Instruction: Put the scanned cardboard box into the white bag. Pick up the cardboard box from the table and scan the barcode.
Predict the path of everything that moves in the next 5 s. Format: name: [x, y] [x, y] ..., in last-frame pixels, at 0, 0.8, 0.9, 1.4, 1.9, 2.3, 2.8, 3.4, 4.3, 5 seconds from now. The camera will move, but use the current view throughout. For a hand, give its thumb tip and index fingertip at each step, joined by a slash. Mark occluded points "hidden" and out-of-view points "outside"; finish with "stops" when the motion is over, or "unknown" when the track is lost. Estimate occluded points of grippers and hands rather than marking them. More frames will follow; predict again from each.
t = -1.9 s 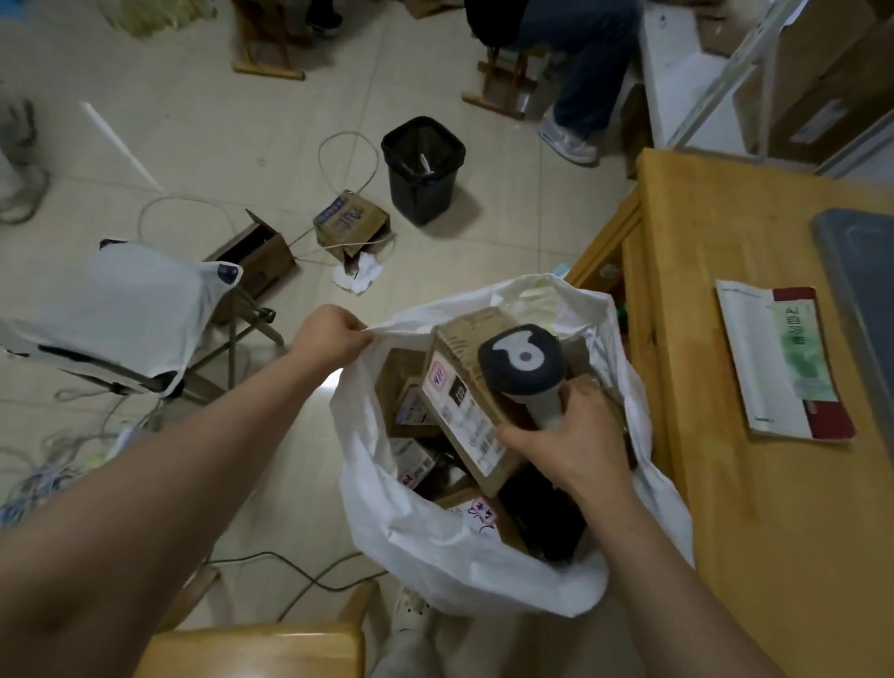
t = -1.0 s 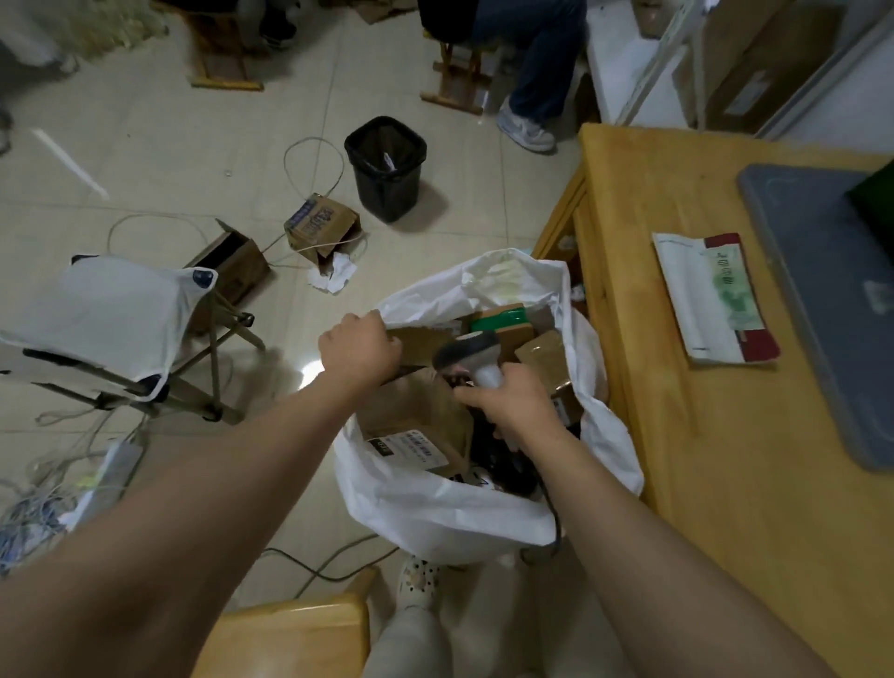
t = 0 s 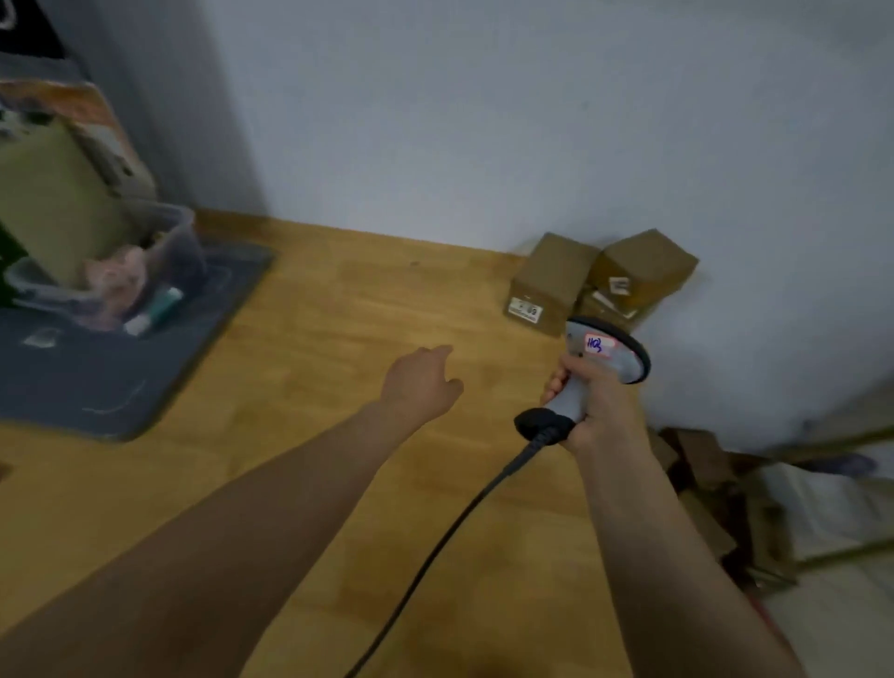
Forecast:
gray and black barcode scanner: [587, 377] [601, 375] [602, 377] [534, 453] [516, 465] [428, 481] [411, 439] [388, 431] outside [25, 578]
long cardboard box with white shipping label: [550, 282] [555, 271] [536, 281] [426, 369] [392, 374] [322, 340] [287, 345] [268, 352] outside outside
left hand: [461, 378]/[446, 341] [560, 309]/[499, 263] [534, 316]/[474, 272] [409, 382]/[357, 356] [382, 413]/[352, 394] [315, 396]/[287, 368] [276, 404]/[253, 372] [258, 417]/[236, 378] outside outside
right hand: [551, 361]/[558, 371] [573, 366]/[576, 366] [573, 369]/[577, 369] [501, 446]/[509, 455] [485, 441]/[482, 451] [374, 483]/[390, 480] [357, 440]/[376, 440] [329, 433]/[345, 432] outside outside

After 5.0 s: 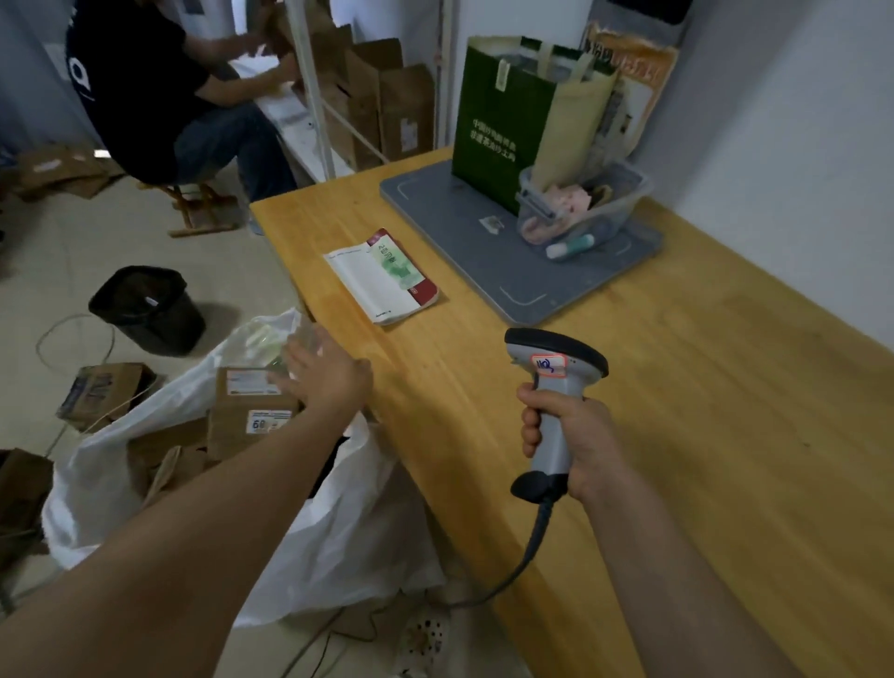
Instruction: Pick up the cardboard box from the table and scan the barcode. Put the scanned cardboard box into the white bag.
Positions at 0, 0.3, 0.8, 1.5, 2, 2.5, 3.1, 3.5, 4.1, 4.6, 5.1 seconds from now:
gray and black barcode scanner: [553, 405] [822, 468] outside outside outside outside outside [875, 610] [808, 536] [790, 522] [757, 506]
yellow-taped cardboard box with red-scribbled label: outside outside outside outside outside [878, 482] [705, 488] [651, 463] [654, 410] [642, 400] [620, 395]
left hand: [360, 362]/[309, 326] [657, 379]/[641, 317] outside outside outside outside/[860, 500] [715, 445]/[669, 479] [682, 502]/[604, 392] [611, 453]/[633, 348] [598, 448]/[614, 341] [586, 445]/[590, 336]
right hand: [512, 398]/[523, 400] [763, 440]/[779, 451] outside outside outside outside [890, 583]/[886, 579] [821, 574]/[819, 573] [757, 546]/[781, 553] [740, 533]/[764, 539] [710, 517]/[729, 519]

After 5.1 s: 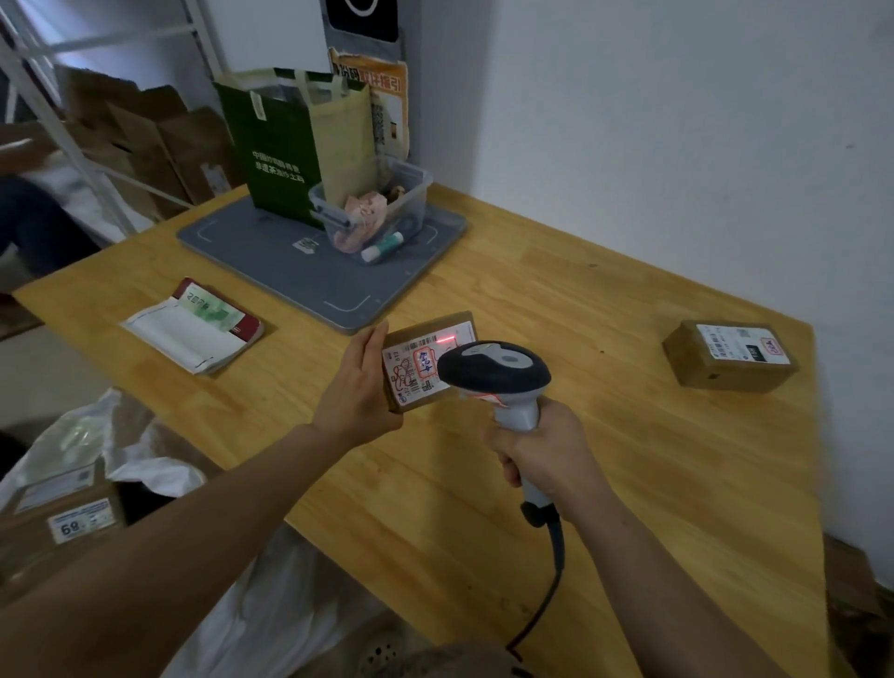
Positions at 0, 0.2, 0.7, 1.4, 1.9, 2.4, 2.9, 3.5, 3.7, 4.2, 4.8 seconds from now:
gray and black barcode scanner: [511, 408] [470, 408] [298, 447] [375, 424] [716, 399] [810, 435] [766, 412] [653, 390] [636, 393] [622, 391] [559, 372]
yellow-taped cardboard box with red-scribbled label: [427, 361] [379, 352] outside [127, 535] stops
small cardboard box with black and white label: [728, 355] [728, 355] [728, 355] [728, 355] [728, 355] [735, 354] [682, 330] [558, 319] [544, 315] [527, 313] [432, 311]
left hand: [408, 414]/[378, 319] [373, 414]/[311, 334] [33, 531]/outside [208, 465]/[189, 440] [605, 369]/[592, 322] [713, 380]/[689, 304] [645, 334]/[689, 270] [516, 300]/[604, 258] [502, 299]/[589, 250] [484, 301]/[566, 244] [399, 333]/[414, 240]
right hand: [484, 431]/[496, 427] [434, 429]/[452, 427] [264, 475]/[280, 470] [339, 439]/[345, 433] [676, 385]/[683, 390] [771, 417]/[783, 417] [728, 410]/[734, 414] [620, 412]/[647, 409] [606, 416]/[634, 411] [595, 416]/[621, 414] [511, 391]/[517, 378]

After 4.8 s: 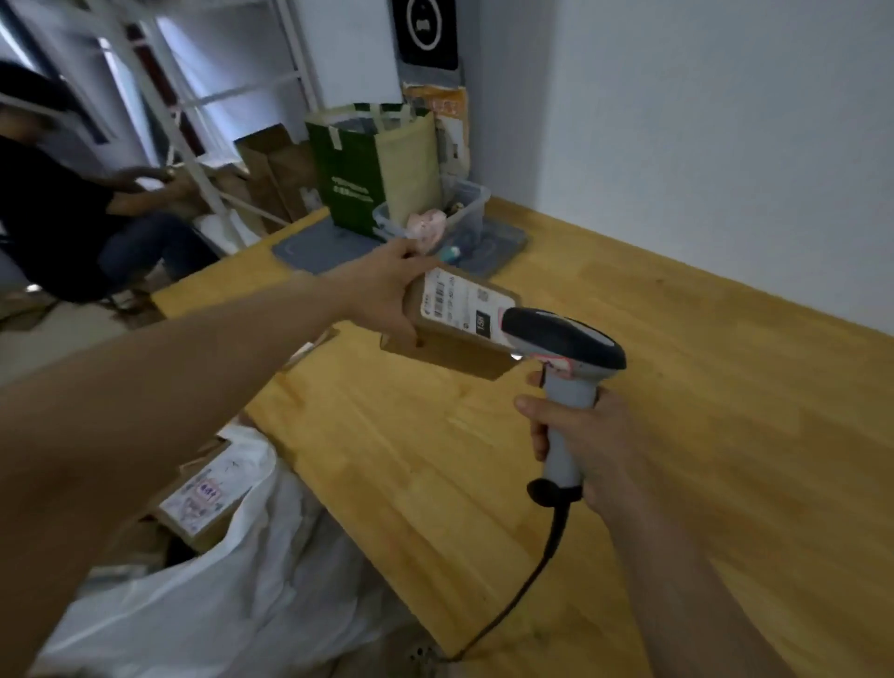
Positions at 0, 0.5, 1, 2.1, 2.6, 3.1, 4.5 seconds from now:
gray and black barcode scanner: [566, 387] [262, 385] [192, 415] [176, 372] [165, 401] [171, 376] [492, 429]
large white woven bag: [223, 566] [223, 566] [232, 544] [153, 547] [184, 547] [117, 520] [119, 500]
small cardboard box with black and white label: [454, 322] [59, 410] [22, 475] [171, 443] [171, 443] [171, 443] hidden
left hand: [421, 341]/[443, 255] [56, 400]/[7, 380] [35, 453]/[2, 450] [47, 485]/[42, 477] [11, 546]/[7, 578] outside [338, 405]/[325, 357]
right hand: [514, 402]/[523, 390] [235, 417]/[249, 404] [199, 435]/[205, 422] [163, 406]/[181, 385] [151, 433]/[168, 418] [155, 399]/[172, 386] [470, 441]/[480, 437]

